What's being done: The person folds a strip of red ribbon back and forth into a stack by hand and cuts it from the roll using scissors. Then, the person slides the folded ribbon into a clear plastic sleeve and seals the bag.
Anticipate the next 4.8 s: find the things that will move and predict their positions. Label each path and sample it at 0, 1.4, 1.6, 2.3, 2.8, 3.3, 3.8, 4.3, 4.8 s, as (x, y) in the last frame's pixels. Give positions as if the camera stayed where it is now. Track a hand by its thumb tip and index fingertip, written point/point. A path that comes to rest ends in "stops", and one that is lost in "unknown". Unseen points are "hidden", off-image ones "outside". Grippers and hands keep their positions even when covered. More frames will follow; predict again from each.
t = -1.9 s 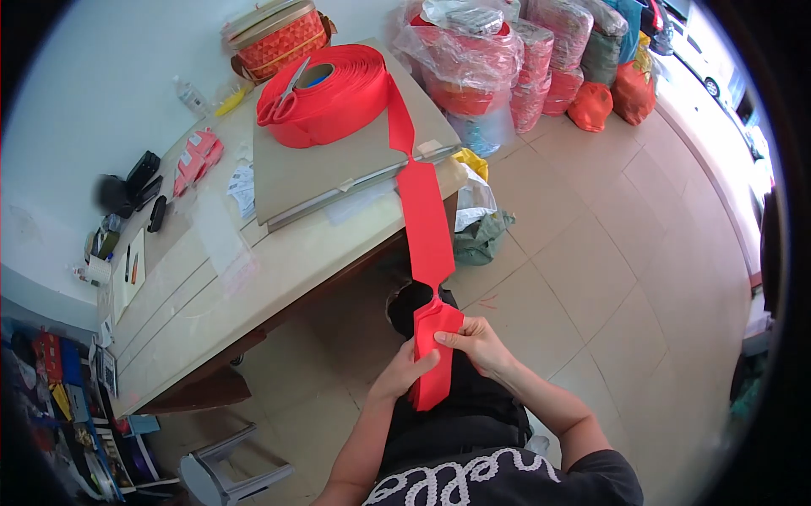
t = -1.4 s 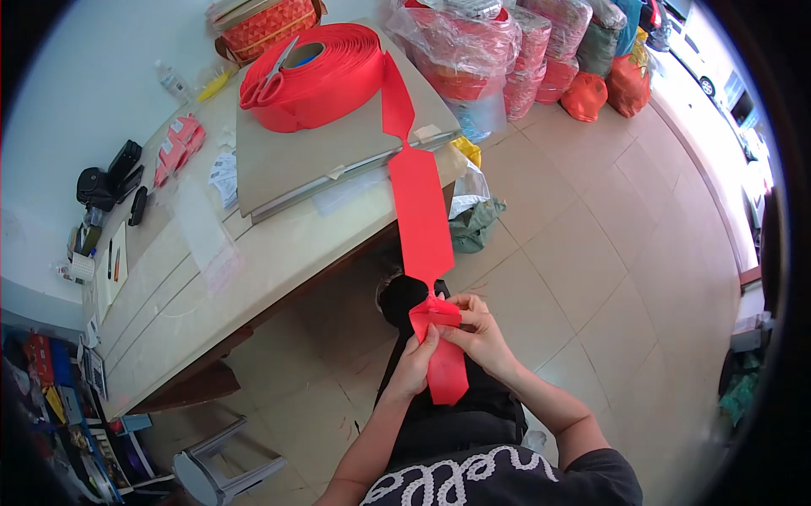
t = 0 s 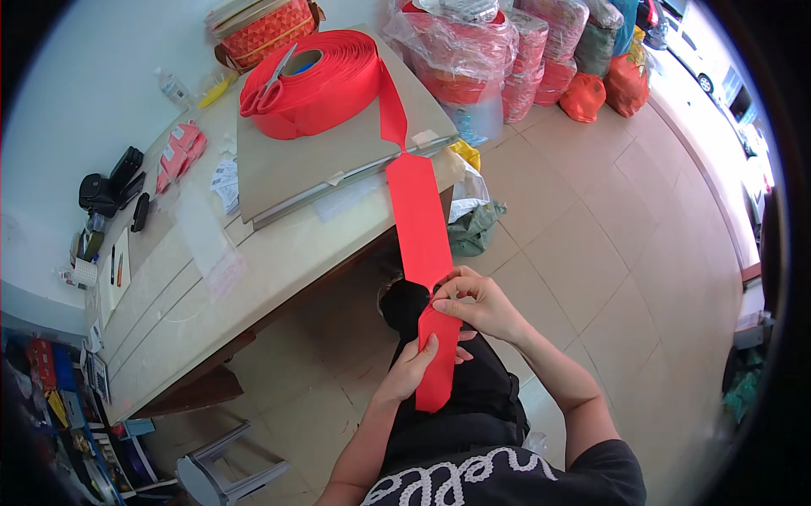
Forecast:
red ribbon strip with folded stack: (437, 355) (435, 359) (435, 358) (435, 357) (419, 351) (392, 316) (413, 292) (432, 288) (436, 311)
left hand: (435, 331)/(461, 329) (434, 332)/(461, 339) (434, 333)/(461, 339) (435, 335)/(462, 339) (356, 402)/(438, 385) (369, 297)/(404, 287) (398, 268)/(415, 261) (421, 275)/(443, 266) (435, 288)/(458, 277)
right hand: (437, 306)/(437, 301) (442, 292)/(441, 278) (466, 225)/(463, 214) (440, 309)/(432, 304) (429, 295)/(421, 291) (418, 313)/(414, 305) (459, 258)/(445, 259) (454, 310)/(453, 319) (460, 343)/(464, 345)

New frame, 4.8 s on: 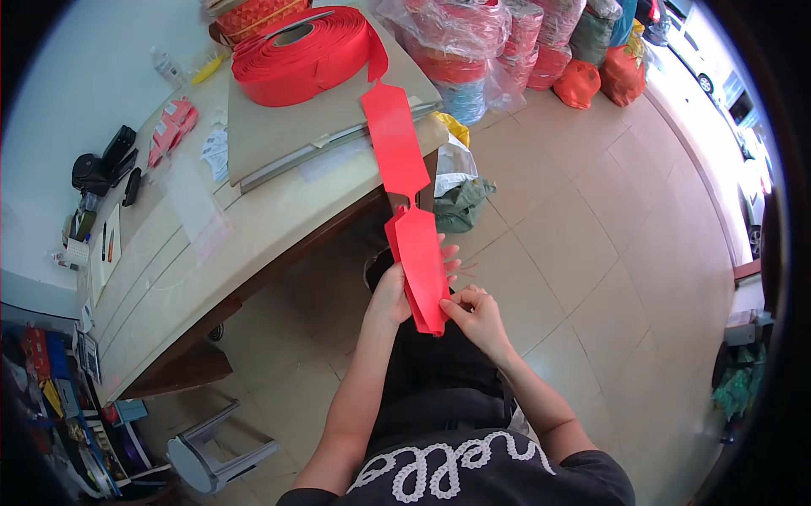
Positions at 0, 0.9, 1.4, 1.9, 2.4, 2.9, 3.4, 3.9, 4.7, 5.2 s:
red ribbon strip with folded stack: (419, 271) (413, 279) (421, 280) (424, 285) (415, 280) (415, 279) (412, 290) (413, 292) (395, 301) (396, 300)
left hand: (417, 246)/(441, 237) (407, 249)/(429, 240) (408, 246)/(430, 234) (411, 248)/(433, 236) (405, 246)/(426, 233) (407, 248)/(428, 237) (409, 255)/(434, 247) (411, 256)/(436, 248) (387, 278)/(403, 270) (369, 266)/(399, 260)
right hand: (444, 304)/(448, 307) (459, 307)/(457, 307) (445, 339)/(446, 324) (449, 342)/(445, 343) (453, 348)/(474, 304) (458, 320)/(471, 282) (404, 150)/(397, 163) (394, 111)/(390, 115) (421, 310)/(418, 304) (416, 305)/(412, 298)

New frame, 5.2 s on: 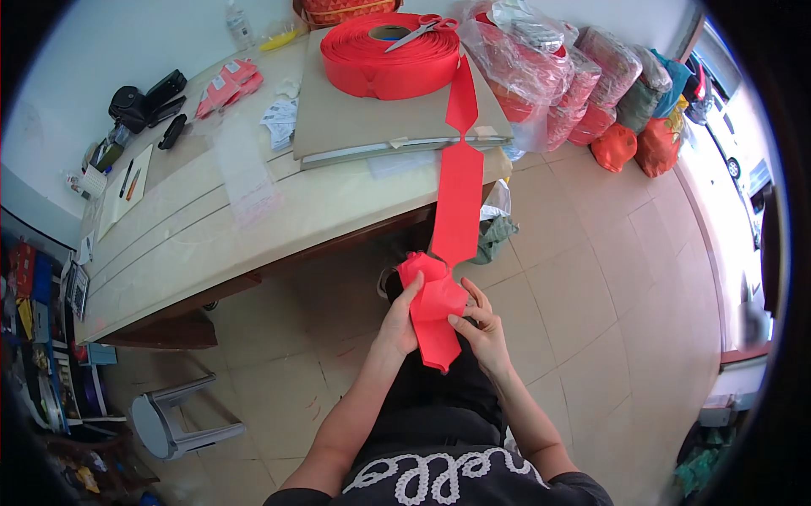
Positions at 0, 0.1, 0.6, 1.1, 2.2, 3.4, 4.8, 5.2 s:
red ribbon strip with folded stack: (432, 312) (433, 312) (441, 293) (430, 276) (459, 285) (459, 285) (466, 286) (466, 289)
left hand: (415, 274)/(442, 276) (423, 282)/(444, 280) (427, 271)/(441, 268) (412, 267)/(423, 260) (458, 268)/(474, 262) (466, 264)/(479, 260) (457, 256)/(477, 255) (460, 258)/(478, 253)
right hand: (450, 322)/(448, 314) (449, 320)/(449, 316) (460, 292)/(453, 291) (480, 247)/(452, 258) (470, 305)/(464, 308) (504, 271)/(501, 264) (477, 353)/(489, 330) (480, 352)/(486, 342)

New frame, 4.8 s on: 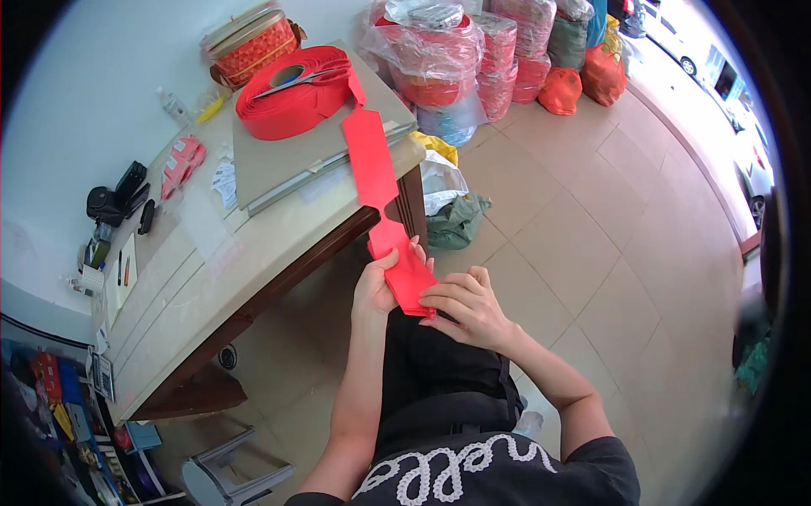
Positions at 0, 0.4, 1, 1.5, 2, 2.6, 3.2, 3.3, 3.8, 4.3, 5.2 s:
red ribbon strip with folded stack: (403, 268) (404, 270) (398, 274) (384, 286) (393, 354) (382, 327) (385, 300) (383, 299) (382, 288) (387, 278) (407, 273)
left hand: (394, 246)/(414, 238) (396, 246)/(415, 236) (388, 245)/(407, 234) (382, 256)/(408, 247) (395, 329)/(421, 320) (378, 299)/(401, 290) (357, 275)/(391, 267) (348, 272)/(388, 261) (374, 267)/(388, 261) (381, 255)/(395, 253) (389, 241)/(414, 238)
right hand: (428, 324)/(426, 299) (430, 323)/(428, 311) (452, 303)/(456, 266) (440, 213)/(437, 208) (364, 175)/(377, 179) (388, 207)/(385, 208) (406, 300)/(404, 294) (405, 302)/(403, 292) (405, 271)/(400, 267) (408, 203)/(405, 209) (417, 267)/(417, 268)

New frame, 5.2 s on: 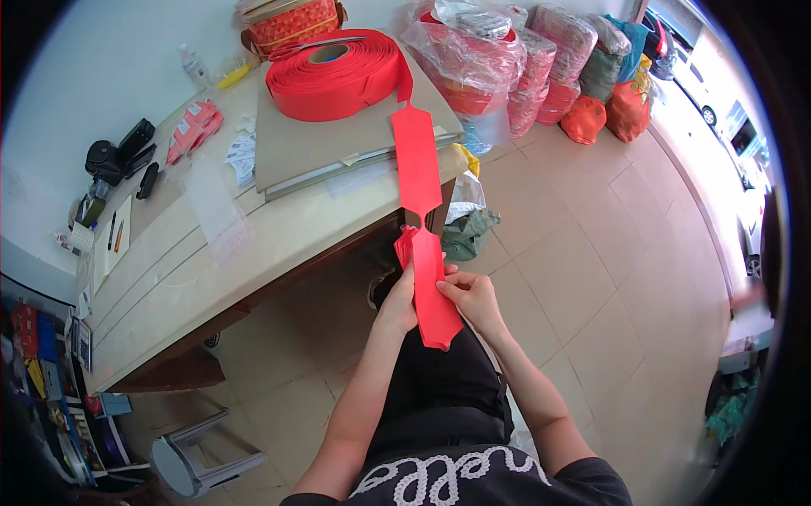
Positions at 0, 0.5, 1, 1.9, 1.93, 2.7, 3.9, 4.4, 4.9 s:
red ribbon strip with folded stack: (431, 288) (428, 284) (428, 281) (429, 287) (429, 287) (433, 287) (439, 291) (432, 321) (408, 370)
left hand: (419, 254)/(444, 253) (421, 254)/(439, 247) (424, 256)/(436, 245) (426, 259)/(438, 251) (427, 260)/(438, 251) (444, 264)/(460, 265) (451, 262)/(468, 262) (437, 292)/(453, 288) (421, 350)/(437, 350)
right hand: (442, 283)/(440, 284) (453, 297)/(471, 270) (444, 332)/(466, 288) (451, 338)/(438, 358) (450, 339)/(437, 358) (432, 223)/(423, 234) (425, 113)/(429, 123) (448, 182)/(440, 185) (484, 225)/(481, 231)

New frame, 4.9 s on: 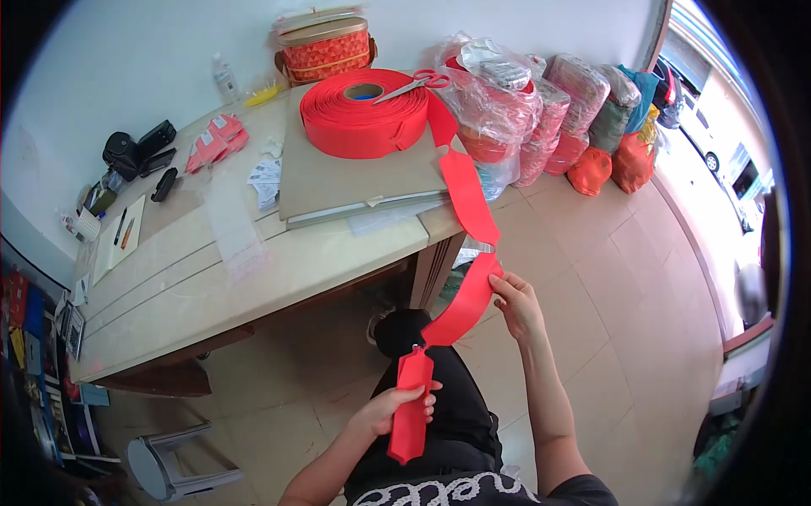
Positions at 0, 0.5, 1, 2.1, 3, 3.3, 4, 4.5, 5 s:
red ribbon strip with folded stack: (411, 405) (391, 436) (389, 439) (405, 339) (412, 332) (412, 336) (417, 345) (418, 348) (410, 336)
left hand: (424, 387)/(438, 388) (410, 422)/(422, 426) (406, 422)/(419, 423) (389, 313)/(412, 310) (404, 307)/(422, 304) (403, 311)/(424, 312) (416, 320)/(435, 326) (418, 322)/(433, 326) (405, 311)/(418, 306)
right hand: (493, 276)/(490, 281) (457, 260)/(453, 265) (438, 273)/(435, 274) (436, 355)/(434, 350) (441, 357)/(439, 352) (453, 342)/(446, 337) (407, 302)/(399, 291) (403, 292)/(399, 288) (473, 273)/(458, 275)

